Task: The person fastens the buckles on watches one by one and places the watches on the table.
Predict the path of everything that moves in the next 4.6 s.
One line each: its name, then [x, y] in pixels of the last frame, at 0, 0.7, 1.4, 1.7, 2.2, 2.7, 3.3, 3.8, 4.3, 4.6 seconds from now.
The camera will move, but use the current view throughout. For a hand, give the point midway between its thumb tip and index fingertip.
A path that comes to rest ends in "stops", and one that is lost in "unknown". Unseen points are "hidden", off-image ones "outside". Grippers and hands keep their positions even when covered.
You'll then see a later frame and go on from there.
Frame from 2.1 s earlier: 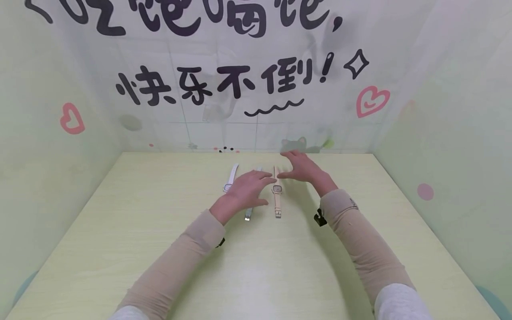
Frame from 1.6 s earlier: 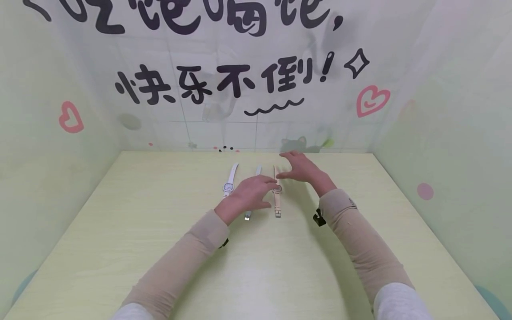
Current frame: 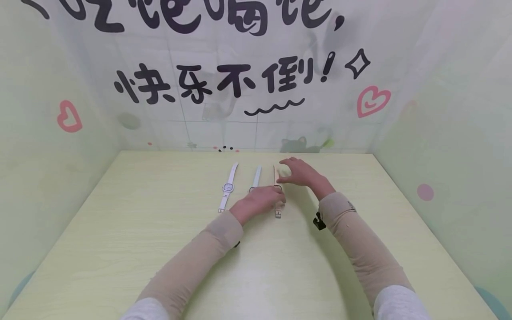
pink strap watch: [278, 186] [278, 186] [277, 184] [266, 177] [283, 185] [280, 177] [280, 174] [280, 169] stops
left hand: [272, 202] [275, 204] [274, 202] [275, 191] [273, 182] [270, 177] [273, 172] [274, 165] stops
right hand: [271, 172] [274, 172] [281, 174] [288, 171] [286, 178] [277, 181] [273, 179] [276, 166] [278, 160] [278, 161]

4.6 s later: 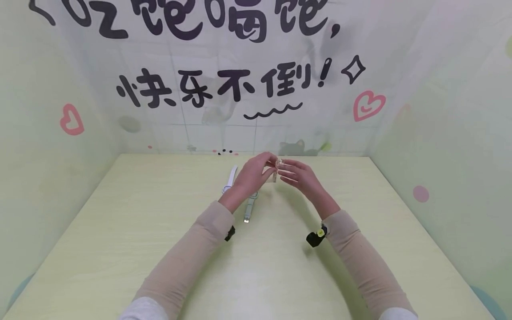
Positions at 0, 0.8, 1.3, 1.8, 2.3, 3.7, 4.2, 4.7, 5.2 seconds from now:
pink strap watch: [276, 171] [269, 162] [268, 160] [261, 163] [258, 169] [255, 174] stops
left hand: [270, 165] [263, 151] [262, 148] [254, 143] [246, 142] [245, 148] [247, 150] [249, 153] [249, 156]
right hand: [277, 164] [266, 171] [260, 171] [272, 156] [278, 156] [254, 160] stops

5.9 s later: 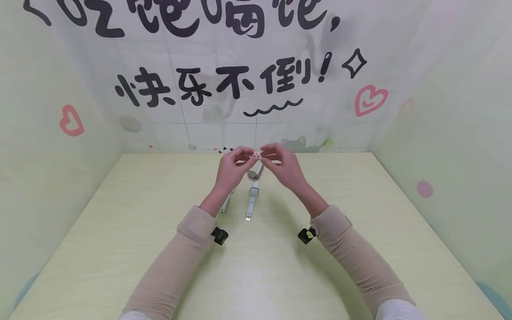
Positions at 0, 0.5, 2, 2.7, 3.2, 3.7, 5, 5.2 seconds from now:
pink strap watch: [253, 174] [253, 175] [260, 163] [260, 164] [259, 164] [259, 164] [255, 167] [255, 170]
left hand: [249, 155] [251, 157] [252, 165] [251, 165] [250, 161] [251, 162] [249, 164] [248, 167]

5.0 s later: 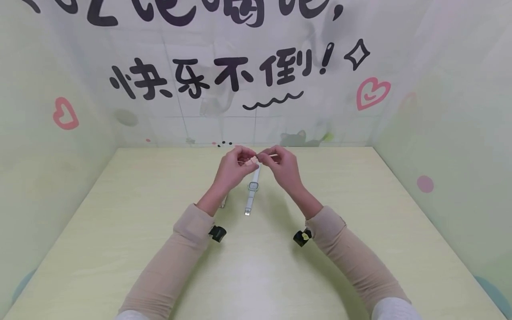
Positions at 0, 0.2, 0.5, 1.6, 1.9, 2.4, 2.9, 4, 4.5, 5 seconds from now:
pink strap watch: [254, 162] [254, 164] [255, 175] [246, 175] [245, 175] [244, 175] [243, 177] [246, 174] stops
left hand: [248, 159] [247, 161] [250, 164] [248, 161] [247, 160] [247, 160] [248, 162] [243, 166] [235, 168] [236, 167]
right hand: [253, 156] [253, 156] [254, 152] [254, 159] [254, 160] [255, 162] [250, 165] stops

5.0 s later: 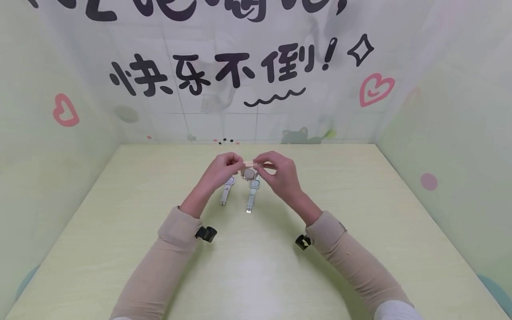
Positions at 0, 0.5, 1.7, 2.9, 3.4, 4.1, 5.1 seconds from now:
pink strap watch: [250, 173] [250, 174] [246, 179] [246, 164] [230, 161] [213, 167] [207, 181]
left hand: [237, 165] [239, 168] [242, 166] [233, 157] [217, 154] [201, 163] [195, 178]
right hand: [248, 164] [251, 162] [248, 166] [244, 154] [228, 153] [210, 162] [202, 179]

